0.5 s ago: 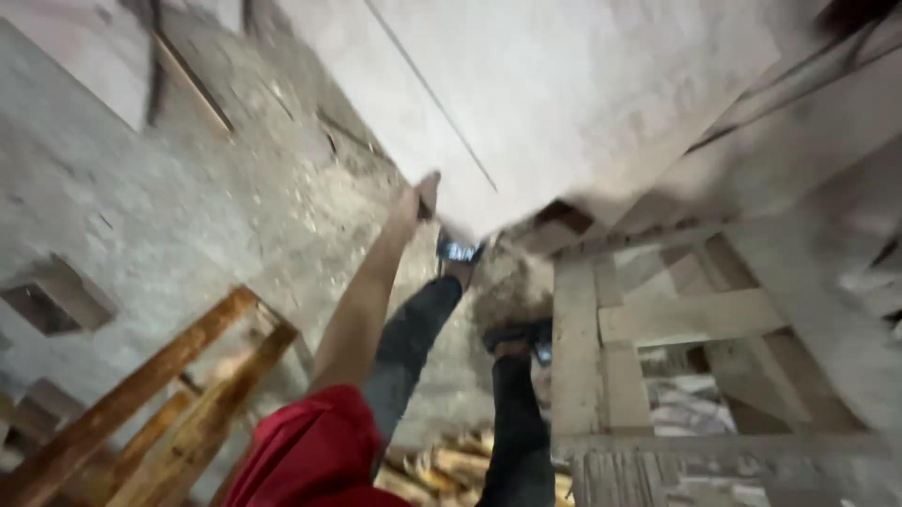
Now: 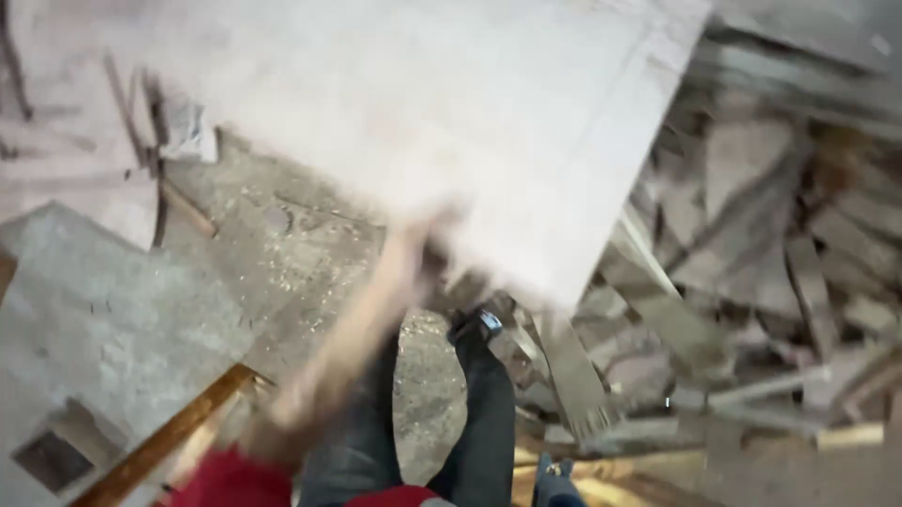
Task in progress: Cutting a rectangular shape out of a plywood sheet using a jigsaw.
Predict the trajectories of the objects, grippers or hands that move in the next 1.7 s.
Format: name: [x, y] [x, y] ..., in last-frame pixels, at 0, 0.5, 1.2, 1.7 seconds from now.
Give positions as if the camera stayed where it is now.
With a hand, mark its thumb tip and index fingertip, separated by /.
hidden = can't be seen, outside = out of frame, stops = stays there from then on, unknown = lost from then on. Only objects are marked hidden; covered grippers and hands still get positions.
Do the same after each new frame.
large marked plywood sheet: [458, 92] [554, 263] [575, 239] [575, 239]
left hand: [454, 219]/[469, 237] [541, 477]/[538, 475] [594, 420]/[598, 385] [629, 352]/[672, 334]

